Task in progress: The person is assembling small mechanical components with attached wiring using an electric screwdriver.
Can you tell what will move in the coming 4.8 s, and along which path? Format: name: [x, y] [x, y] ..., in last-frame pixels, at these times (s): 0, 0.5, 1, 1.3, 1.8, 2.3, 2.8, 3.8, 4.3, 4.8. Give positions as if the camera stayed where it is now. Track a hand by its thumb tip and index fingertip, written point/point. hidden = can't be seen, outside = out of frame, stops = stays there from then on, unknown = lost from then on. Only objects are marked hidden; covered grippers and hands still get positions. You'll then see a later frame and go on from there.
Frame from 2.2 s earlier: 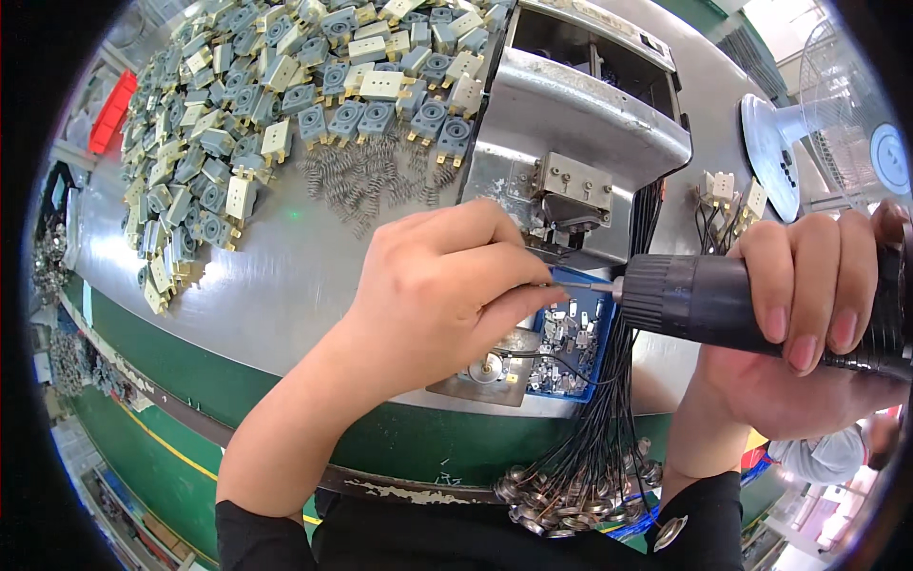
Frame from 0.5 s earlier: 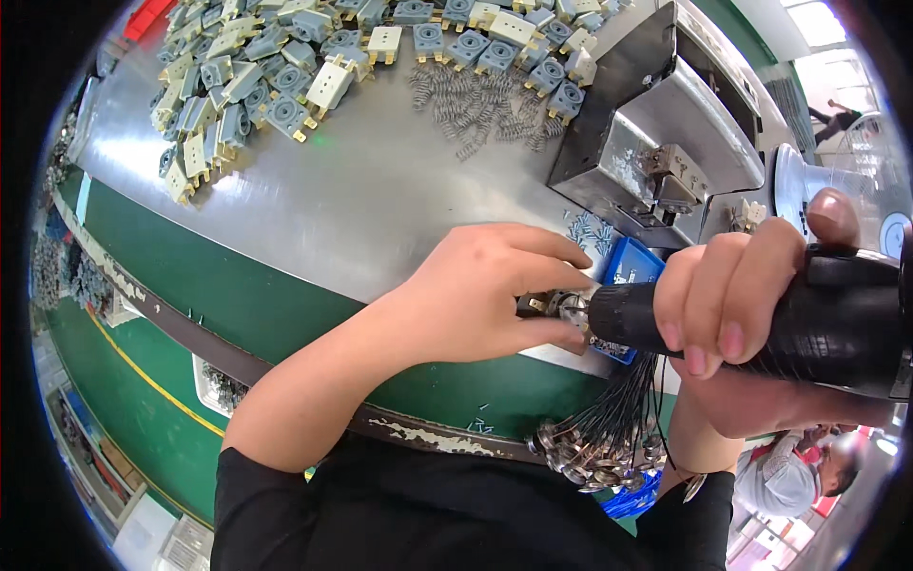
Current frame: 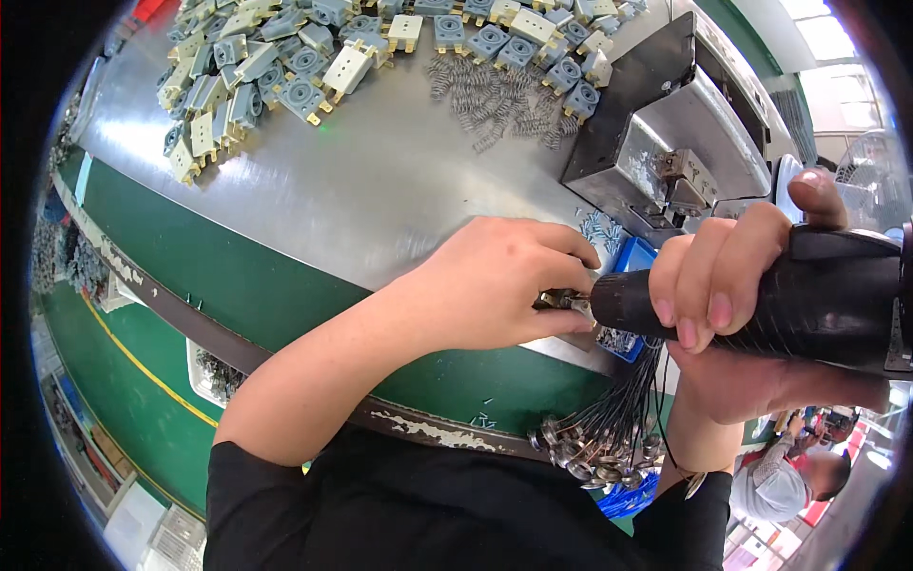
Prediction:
black electric screwdriver: [763, 303] [760, 312] [761, 320] [778, 304] [805, 230] [722, 170] [737, 167] [806, 250] [823, 234] [775, 247]
assembled thermostat with metal disc and wire: [562, 300] [563, 298] [567, 296] [564, 292] [560, 337] [564, 349] [650, 383] hidden hidden hidden
left hand: [577, 326]/[575, 298] [576, 322]/[572, 291] [577, 322]/[572, 290] [574, 321]/[578, 288] [563, 351]/[583, 329] [569, 360]/[592, 339] [649, 427]/[675, 381] [622, 220]/[649, 122] [621, 219]/[627, 68] [619, 217]/[629, 73]
right hand: [825, 428]/[794, 137] [825, 482]/[793, 236] [826, 482]/[772, 212] unknown

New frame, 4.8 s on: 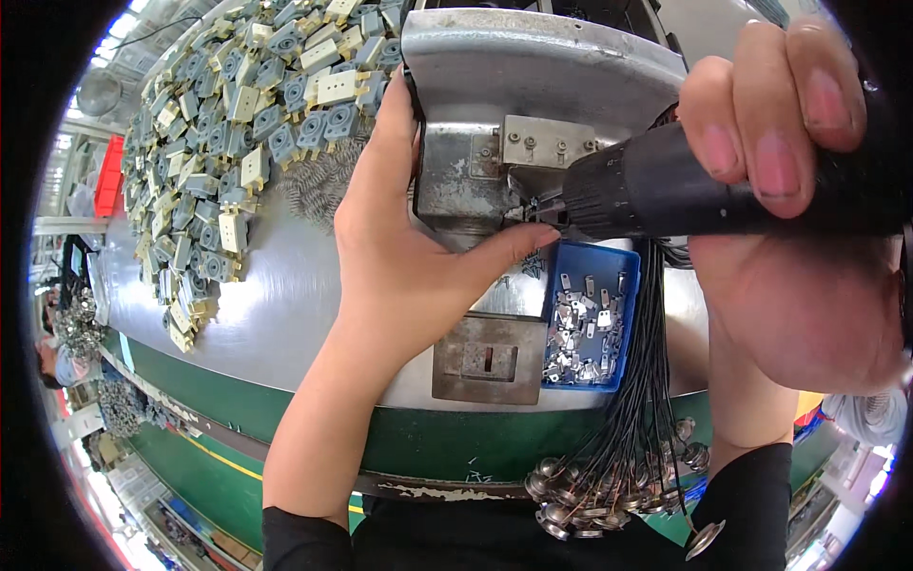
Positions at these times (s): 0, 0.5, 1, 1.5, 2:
black electric screwdriver: [742, 178] [741, 172] [697, 338] [713, 324] [697, 232]
left hand: [520, 234]/[408, 75] [527, 217]/[421, 71] [535, 221]/[411, 64] [534, 218]/[412, 62] [539, 227]/[401, 67]

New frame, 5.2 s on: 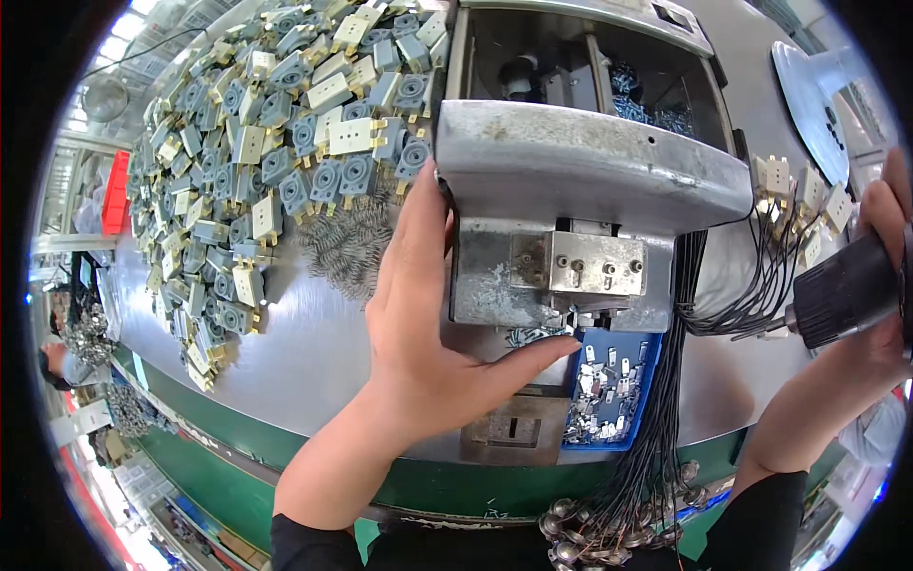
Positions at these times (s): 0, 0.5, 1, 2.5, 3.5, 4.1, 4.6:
black electric screwdriver: [859, 288] [817, 317] [800, 394] [777, 487] [774, 399] [763, 348] [802, 401]
left hand: [545, 334]/[419, 162] [528, 333]/[385, 176] [530, 322]/[377, 173] [536, 331]/[383, 172] [529, 324]/[379, 174] stops

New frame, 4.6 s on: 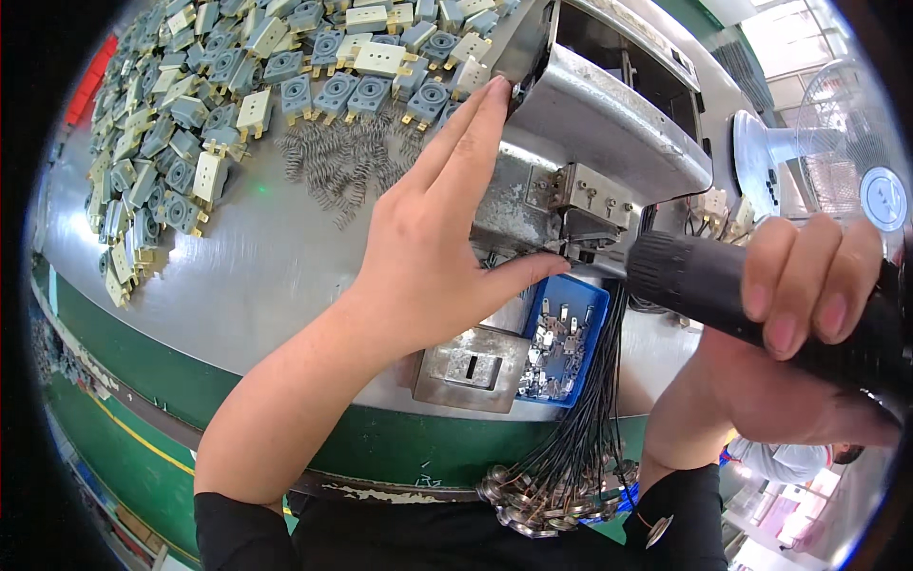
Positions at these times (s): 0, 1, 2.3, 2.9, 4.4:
black electric screwdriver: [778, 303] [781, 314] [804, 272] stops
left hand: [543, 264]/[506, 84] [434, 314]/[401, 189] [490, 436]/[491, 412] [556, 532]/[616, 472] [417, 424]/[393, 414]
right hand: [873, 446]/[865, 194] [851, 417]/[835, 282] [645, 341]/[648, 342] [596, 405]/[586, 391] [469, 449]/[460, 424]

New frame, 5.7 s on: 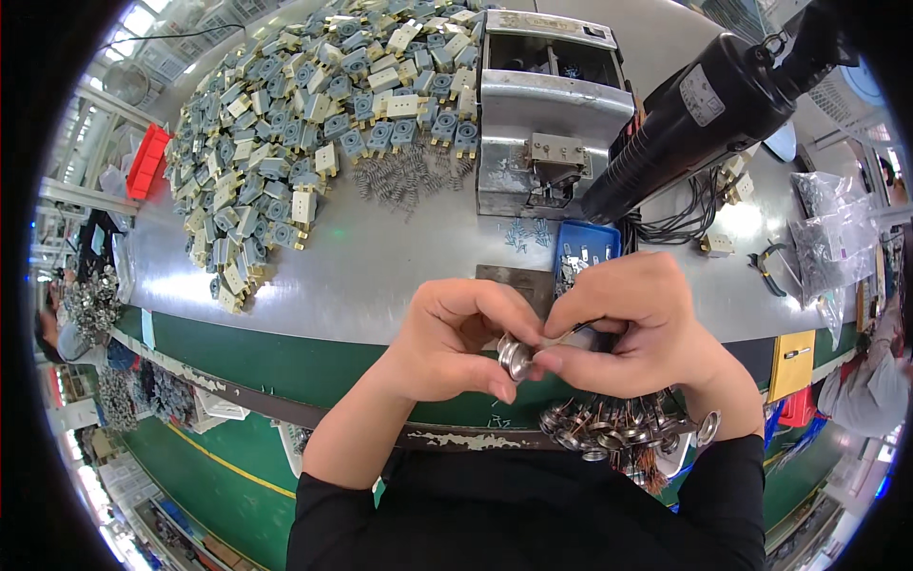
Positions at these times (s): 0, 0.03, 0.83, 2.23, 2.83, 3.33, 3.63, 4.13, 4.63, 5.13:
grey and cream switch housing: [302, 207] [302, 207] [302, 207] [302, 207] [302, 207] [302, 207] [306, 208] [361, 273] [458, 305] [501, 307]
metal disc with black wire: [514, 357] [511, 357] [514, 325] [503, 290] [508, 283] [512, 290] [533, 309] [653, 300] [654, 313] [636, 302]
left hand: [517, 374]/[539, 320] [514, 384]/[532, 326] [497, 322]/[503, 312] [529, 308]/[524, 285] [519, 291]/[518, 298] [449, 271]/[423, 243] [321, 220]/[298, 207] [384, 298]/[371, 239] [470, 334]/[464, 279] [515, 320]/[514, 296]
right hand: [549, 354]/[555, 342] [545, 355]/[552, 341] [535, 315]/[541, 306] [552, 323]/[516, 276] [556, 297]/[523, 268] [568, 315]/[547, 264] [594, 291]/[590, 268] [608, 279]/[615, 269] [608, 291]/[612, 279] [617, 296]/[613, 288]

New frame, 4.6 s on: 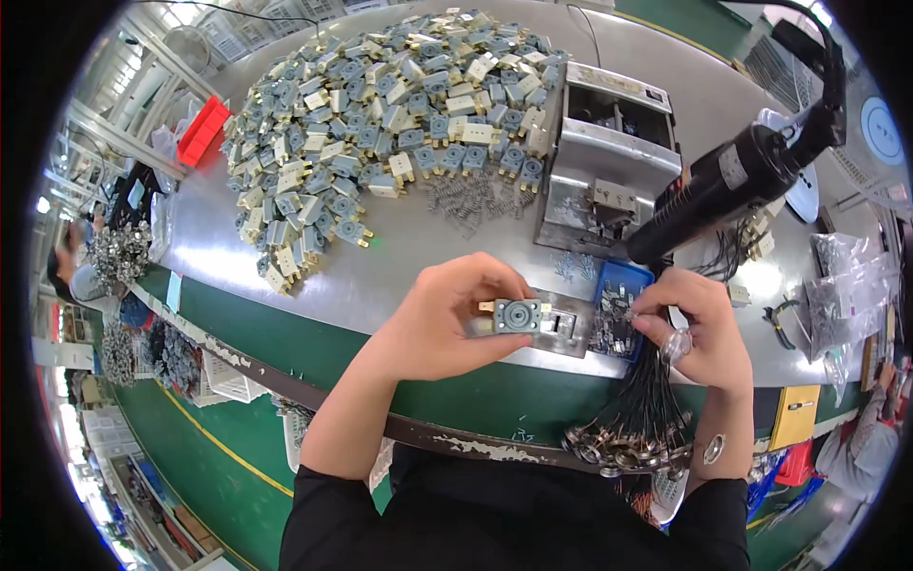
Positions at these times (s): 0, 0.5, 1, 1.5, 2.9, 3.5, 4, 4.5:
grey and cream switch housing: [516, 315] [545, 327] [557, 323] [557, 323] [557, 323] [553, 323] [553, 311] [551, 320]
metal disc with black wire: [678, 344] [665, 332] [609, 352] [608, 354] [617, 365] [639, 323] [563, 311] [561, 322]
left hand: [519, 344]/[523, 294] [554, 341]/[557, 319] [510, 226]/[512, 212] [513, 268]/[511, 261] [524, 280]/[529, 273] [558, 342]/[562, 317] [559, 337]/[570, 289] [558, 340]/[565, 313]
right hand: [641, 322]/[646, 311] [649, 326]/[647, 317] [632, 353]/[624, 341] [626, 356]/[622, 345] [645, 374]/[634, 357] [660, 335]/[637, 324] [604, 329]/[595, 317] [602, 335]/[588, 320]

